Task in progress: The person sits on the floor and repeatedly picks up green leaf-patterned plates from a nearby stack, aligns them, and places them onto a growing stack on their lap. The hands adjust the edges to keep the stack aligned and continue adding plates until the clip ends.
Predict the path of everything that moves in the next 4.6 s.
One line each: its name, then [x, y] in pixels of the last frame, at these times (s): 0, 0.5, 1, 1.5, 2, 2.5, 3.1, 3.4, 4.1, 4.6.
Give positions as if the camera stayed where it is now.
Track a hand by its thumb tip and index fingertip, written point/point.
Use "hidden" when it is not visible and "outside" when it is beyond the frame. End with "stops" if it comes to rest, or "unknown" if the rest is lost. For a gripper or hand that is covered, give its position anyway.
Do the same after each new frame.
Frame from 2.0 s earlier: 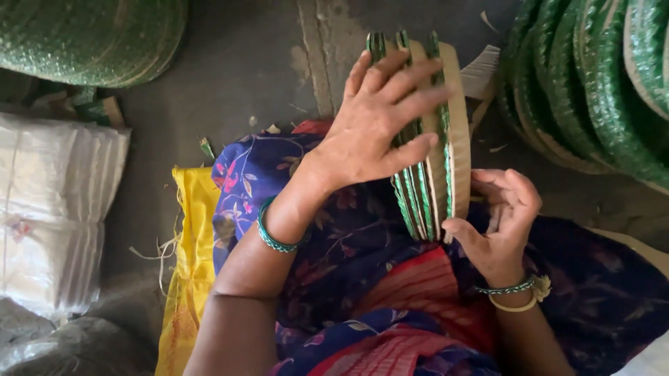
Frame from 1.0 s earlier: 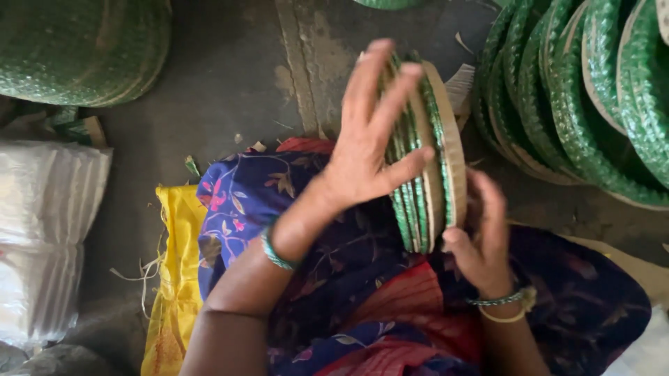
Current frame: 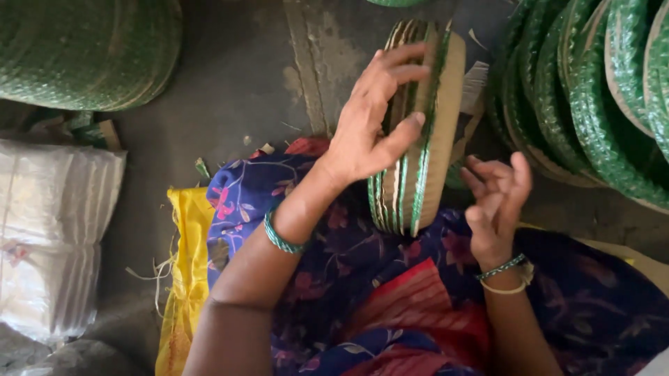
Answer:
stack of green leaf-patterned plates: [416, 127] [428, 126] [432, 126] [442, 127] [435, 125] [431, 128] [431, 124] [432, 125] [446, 131] [442, 130]
left hand: [416, 123]/[422, 74] [443, 142]/[456, 108] [434, 139]/[447, 103] [430, 134]/[432, 94] [429, 143]/[418, 90] [429, 158]/[408, 81] [434, 167]/[427, 109] [426, 155]/[429, 107] [400, 147]/[398, 112] [417, 163]/[423, 123]
right hand: [472, 211]/[519, 157] [441, 207]/[522, 152] [453, 199]/[509, 165] [434, 207]/[457, 186] [440, 204]/[462, 189] [439, 207]/[462, 191] [436, 208]/[460, 191] [436, 208]/[460, 191] [449, 215]/[479, 195] [452, 214]/[480, 195]

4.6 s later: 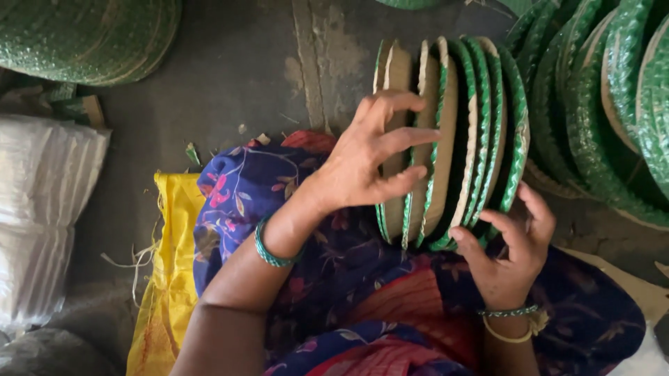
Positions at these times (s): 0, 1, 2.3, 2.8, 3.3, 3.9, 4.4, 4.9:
stack of green leaf-patterned plates: [452, 144] [458, 144] [469, 156] [464, 152] [473, 155] [474, 153] [470, 149] [477, 150]
green leaf-patterned plate: hidden [430, 140] [383, 119] [167, 128] [184, 142] stops
small bunch of green leaf-patterned plates: hidden [402, 139] [363, 226] [363, 226] [402, 171] [436, 156] [434, 148] [431, 148]
left hand: [424, 176]/[435, 136] [427, 172]/[436, 129] [337, 142]/[338, 135] [216, 134]/[203, 124] [389, 148]/[395, 111] [417, 149]/[422, 134] [435, 169]/[437, 147] [441, 174]/[435, 147]
right hand: [451, 229]/[481, 213] [452, 232]/[481, 217] [451, 231]/[478, 216] [447, 232]/[474, 216] [460, 232]/[487, 217] [448, 236]/[472, 222] [444, 235]/[468, 222] [475, 227]/[483, 228]

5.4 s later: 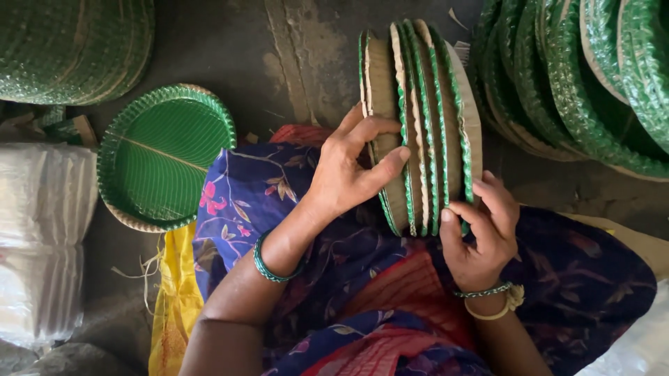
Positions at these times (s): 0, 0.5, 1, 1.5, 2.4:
stack of green leaf-patterned plates: [434, 128] [445, 130] [452, 131] [454, 123] [400, 98]
small bunch of green leaf-patterned plates: [380, 131] [396, 135] outside outside hidden
left hand: [403, 154]/[397, 128] [410, 146]/[414, 124] [237, 64]/outside outside [137, 201]/[82, 216]
right hand: [445, 210]/[451, 204] [410, 213]/[453, 196] [485, 198]/[509, 165] [488, 194]/[514, 161] [443, 137]/[467, 108]

